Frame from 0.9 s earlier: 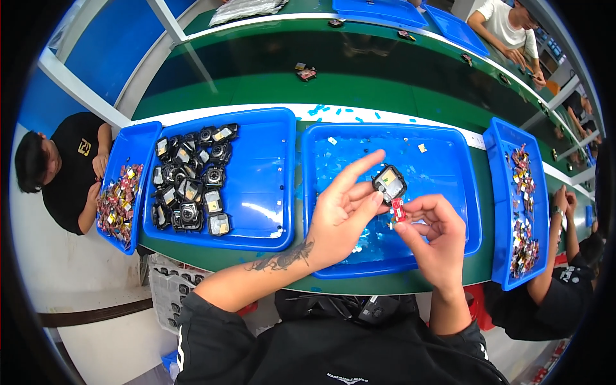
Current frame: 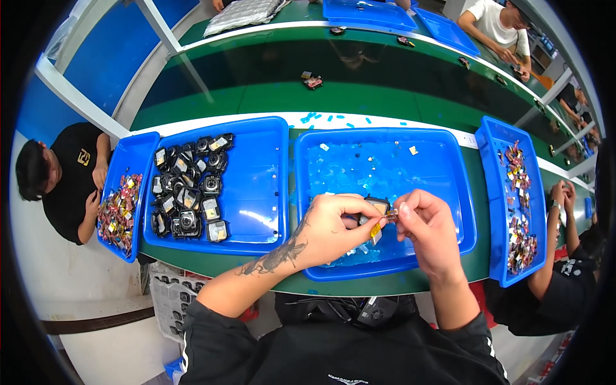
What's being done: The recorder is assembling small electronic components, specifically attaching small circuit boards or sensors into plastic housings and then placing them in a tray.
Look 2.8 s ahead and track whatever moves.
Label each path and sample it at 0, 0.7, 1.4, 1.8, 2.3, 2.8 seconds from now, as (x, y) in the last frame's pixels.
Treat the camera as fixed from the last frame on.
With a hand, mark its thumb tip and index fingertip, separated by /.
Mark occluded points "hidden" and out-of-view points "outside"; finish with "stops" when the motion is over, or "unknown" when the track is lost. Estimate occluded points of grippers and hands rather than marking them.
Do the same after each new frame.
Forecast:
black plastic housing with attached red circuit board: (380, 213) (383, 206) (433, 99) (440, 97) stops
left hand: (376, 227)/(382, 217) (377, 218)/(388, 186) unknown
right hand: (399, 209)/(402, 216) (388, 209)/(405, 184) (429, 105)/(439, 96) (462, 87)/(465, 86) (509, 186)/(509, 166) (508, 272)/(507, 212)

